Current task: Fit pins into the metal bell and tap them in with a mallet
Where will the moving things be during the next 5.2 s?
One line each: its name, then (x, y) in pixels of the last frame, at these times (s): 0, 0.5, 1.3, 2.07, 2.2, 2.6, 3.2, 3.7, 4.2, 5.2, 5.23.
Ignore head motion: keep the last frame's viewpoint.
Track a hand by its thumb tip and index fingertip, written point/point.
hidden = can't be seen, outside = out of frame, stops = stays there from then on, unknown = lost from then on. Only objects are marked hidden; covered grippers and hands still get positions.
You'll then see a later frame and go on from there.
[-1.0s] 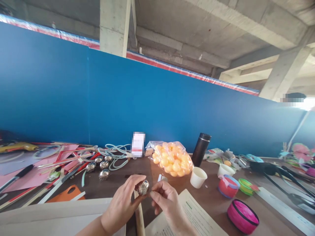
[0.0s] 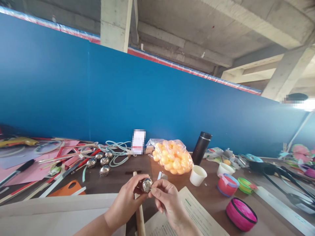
shiny studded metal ball: (147, 186) (148, 186) (147, 186) (146, 186) (146, 186) (146, 182) (144, 179) (144, 181) (142, 182) (133, 175) (133, 175)
left hand: (145, 193)/(148, 178) (149, 195)/(149, 179) (148, 195)/(149, 181) (148, 193)/(149, 182) (148, 192)/(149, 181) (148, 188)/(147, 175) (142, 180)/(146, 174) (141, 184)/(146, 172) (140, 183)/(147, 173) (131, 169)/(142, 168) (131, 169)/(142, 169)
right hand: (153, 187)/(153, 190) (154, 186)/(155, 191) (155, 186)/(156, 192) (158, 183)/(160, 188) (158, 183)/(159, 188) (157, 185)/(158, 187) (156, 187)/(157, 189) (155, 189)/(157, 190) stops

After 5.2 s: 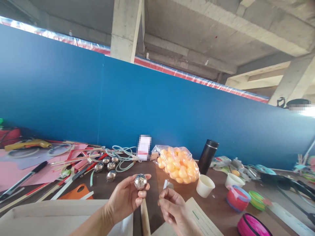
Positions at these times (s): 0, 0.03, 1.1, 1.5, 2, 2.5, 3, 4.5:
shiny studded metal ball: (141, 182) (141, 182) (144, 185) (145, 187) (149, 190) (152, 192) (154, 196) (154, 197)
left hand: (138, 175)/(149, 175) (138, 175)/(149, 176) (146, 182)/(151, 180) (146, 181)/(151, 180) (154, 194)/(154, 182) (152, 200)/(155, 184) (153, 206)/(157, 187) (155, 207)/(159, 188)

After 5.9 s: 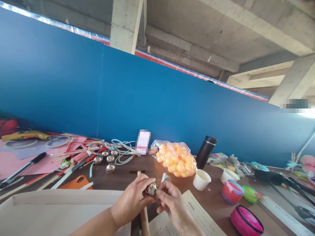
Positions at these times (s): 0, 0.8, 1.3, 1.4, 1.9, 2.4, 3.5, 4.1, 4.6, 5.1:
shiny studded metal ball: (151, 189) (150, 183) (141, 173) (139, 171) (128, 165) (128, 165) (131, 164) stops
small hammer with wooden handle: (144, 212) (144, 212) (143, 198) (145, 196) (153, 184) (147, 187) (152, 185) (148, 187) (152, 184) (151, 186)
left hand: (152, 198)/(156, 183) (151, 192)/(153, 177) (143, 176)/(142, 167) (142, 174)/(141, 165) (132, 165)/(129, 159) (132, 165)/(128, 159) (134, 167)/(132, 158) stops
right hand: (158, 190)/(160, 195) (163, 180)/(161, 187) (145, 216)/(146, 205) (148, 210)/(147, 203) (152, 201)/(152, 194) (153, 211)/(150, 198) (154, 199)/(149, 205) (148, 208)/(145, 207) (151, 206)/(148, 204) (151, 210)/(148, 206)

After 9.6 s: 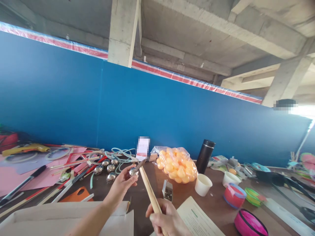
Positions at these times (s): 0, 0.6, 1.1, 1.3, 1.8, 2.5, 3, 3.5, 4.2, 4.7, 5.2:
small hammer with wooden handle: (151, 195) (157, 190) (158, 190) (158, 190) (149, 196) (149, 196) (151, 194) (149, 196) stops
left hand: (137, 174)/(135, 165) (133, 172)/(134, 165) (129, 170)/(131, 163) (129, 170)/(131, 164) (129, 167)/(131, 170) (130, 168)/(132, 175) stops
right hand: (153, 217)/(150, 214) (157, 210)/(153, 207) (157, 208)/(154, 207) (157, 208)/(154, 207) (151, 219)/(147, 217) (151, 217)/(147, 214) (151, 217)/(148, 213) (151, 219)/(146, 216) (149, 219)/(145, 217) (148, 218)/(145, 216) (148, 216)/(146, 215)

